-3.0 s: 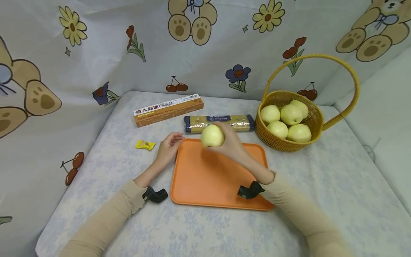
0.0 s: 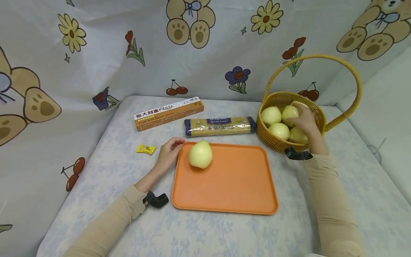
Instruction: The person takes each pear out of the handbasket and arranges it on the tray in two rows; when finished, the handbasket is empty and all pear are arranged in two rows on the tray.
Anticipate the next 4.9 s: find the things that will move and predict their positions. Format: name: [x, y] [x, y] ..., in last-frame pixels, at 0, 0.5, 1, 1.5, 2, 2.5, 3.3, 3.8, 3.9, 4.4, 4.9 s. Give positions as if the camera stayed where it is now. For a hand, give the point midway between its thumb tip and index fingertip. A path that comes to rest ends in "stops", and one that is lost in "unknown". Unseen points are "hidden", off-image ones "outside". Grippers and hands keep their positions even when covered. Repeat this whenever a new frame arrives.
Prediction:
pale yellow pear: [291, 115] [296, 109] [250, 131] [230, 152] stops
right hand: [293, 110] [299, 104] [255, 126] [231, 149] [228, 151] [229, 150] [267, 121] [283, 123] [282, 124] [283, 126] [284, 119]

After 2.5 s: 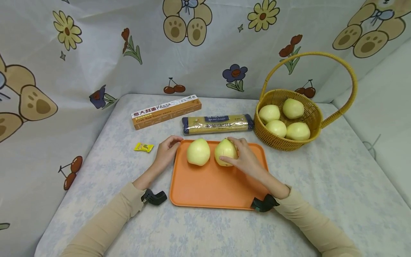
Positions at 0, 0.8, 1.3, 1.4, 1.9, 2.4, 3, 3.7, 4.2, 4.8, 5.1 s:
pale yellow pear: [275, 129] [275, 129] [275, 129] [275, 128] [278, 128] [275, 122] [253, 154] stops
pale yellow pear: [298, 131] [298, 131] [298, 131] [298, 131] [298, 131] [298, 131] [298, 131] [298, 131] [299, 129] [293, 122] [262, 125]
right hand: [226, 148] [264, 119] [279, 121] [279, 121] [280, 123] [280, 117] [256, 149] [265, 139] [298, 125] [297, 119] [267, 126]

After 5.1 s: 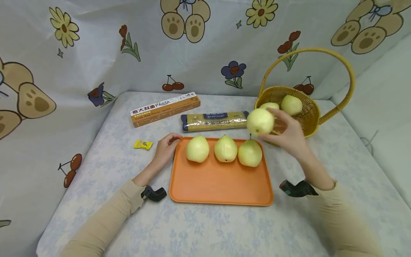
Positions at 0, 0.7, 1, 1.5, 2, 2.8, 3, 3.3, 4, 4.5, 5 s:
pale yellow pear: [260, 122] [195, 184] [191, 186] stops
pale yellow pear: [270, 109] [270, 109] [270, 109] [269, 112] [272, 109] [227, 183] [224, 183] [220, 186] stops
right hand: [266, 123] [198, 186] [217, 155] [272, 102] [274, 103] [226, 184] [225, 184] [252, 140] [294, 96] [294, 106] [294, 105]

